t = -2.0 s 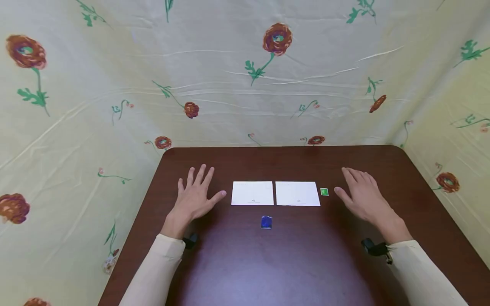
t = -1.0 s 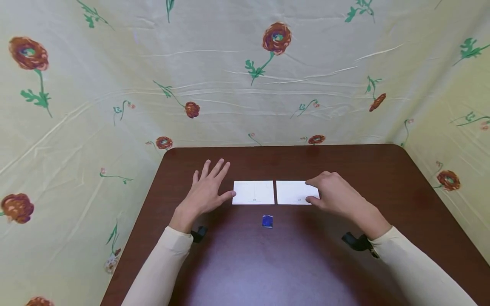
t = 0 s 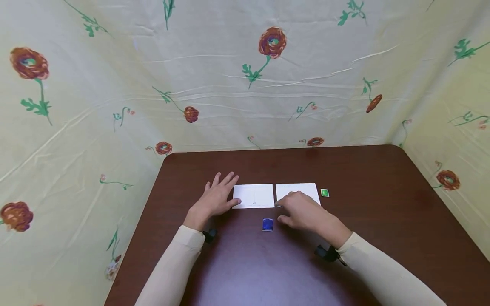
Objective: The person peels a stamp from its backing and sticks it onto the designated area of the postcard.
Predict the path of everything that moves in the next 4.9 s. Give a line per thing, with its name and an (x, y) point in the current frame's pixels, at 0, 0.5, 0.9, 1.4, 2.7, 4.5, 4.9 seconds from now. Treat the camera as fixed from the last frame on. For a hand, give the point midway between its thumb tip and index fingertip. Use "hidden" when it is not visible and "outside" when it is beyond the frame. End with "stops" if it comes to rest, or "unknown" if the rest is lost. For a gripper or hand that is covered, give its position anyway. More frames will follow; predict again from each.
blue stamp: (268, 224) (268, 224) (268, 224) (265, 224) (258, 212) (255, 201) (255, 203)
right hand: (271, 212) (266, 220) (263, 222) (262, 223) (254, 207) (251, 197) (252, 199)

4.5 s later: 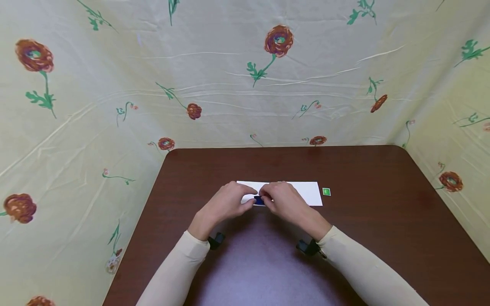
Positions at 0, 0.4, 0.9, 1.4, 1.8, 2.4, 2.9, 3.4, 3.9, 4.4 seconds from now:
white stamp backing paper: hidden hidden hidden hidden hidden hidden hidden (261, 200) (264, 200) (262, 218)
right hand: (254, 196) (255, 198) (255, 202) (253, 201) (253, 200) (251, 201) (254, 200) (259, 198) (263, 200) (260, 216)

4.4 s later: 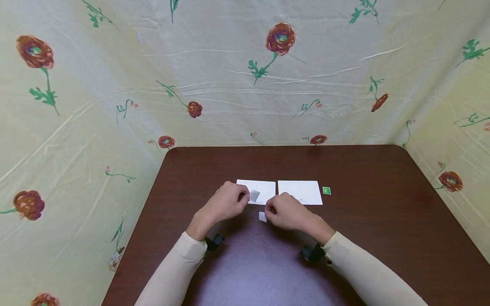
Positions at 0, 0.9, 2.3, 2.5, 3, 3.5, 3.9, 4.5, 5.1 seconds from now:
blue stamp: (254, 196) (254, 196) (256, 196) (256, 196) (255, 198) (256, 199) (257, 198) (259, 193) (264, 181)
white stamp backing paper: (263, 217) (266, 225) stops
left hand: (240, 198) (240, 199) (244, 201) (244, 201) (245, 202) (246, 201) (245, 196) (246, 190) (252, 180)
right hand: (260, 214) (266, 221) (252, 199) (251, 200) (252, 201) (252, 200) (254, 198) (257, 188) (262, 179)

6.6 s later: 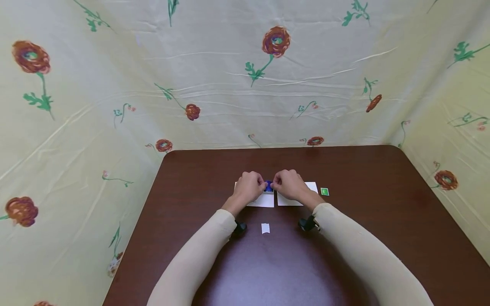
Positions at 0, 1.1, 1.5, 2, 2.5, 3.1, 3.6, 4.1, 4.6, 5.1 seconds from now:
right hand: (266, 186) (266, 188) (266, 188) (266, 188) (264, 188) (264, 188) (263, 189) (262, 190) (262, 186) (273, 177)

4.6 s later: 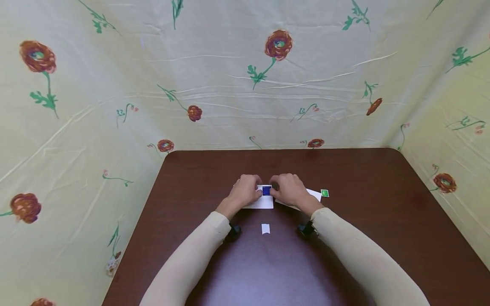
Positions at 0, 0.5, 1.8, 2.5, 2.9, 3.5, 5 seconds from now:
green stamp: (325, 193) (325, 193) (325, 193) (325, 193) (325, 193) (326, 192) (310, 199)
left hand: (254, 187) (253, 179) (276, 186) (278, 192) (278, 193) stops
right hand: (263, 187) (273, 178) (299, 178) (316, 186) (317, 191) (319, 191) (304, 197)

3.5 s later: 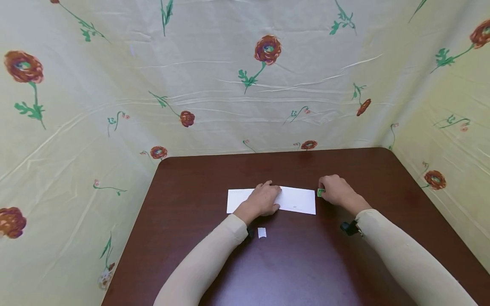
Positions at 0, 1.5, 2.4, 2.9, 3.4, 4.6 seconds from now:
green stamp: (321, 193) (305, 200) (297, 206) (293, 208) (291, 206) (289, 204)
left hand: (273, 197) (273, 198) (280, 198) (283, 203) stops
right hand: (313, 192) (299, 198) (292, 204) (288, 205) (287, 206) (284, 205)

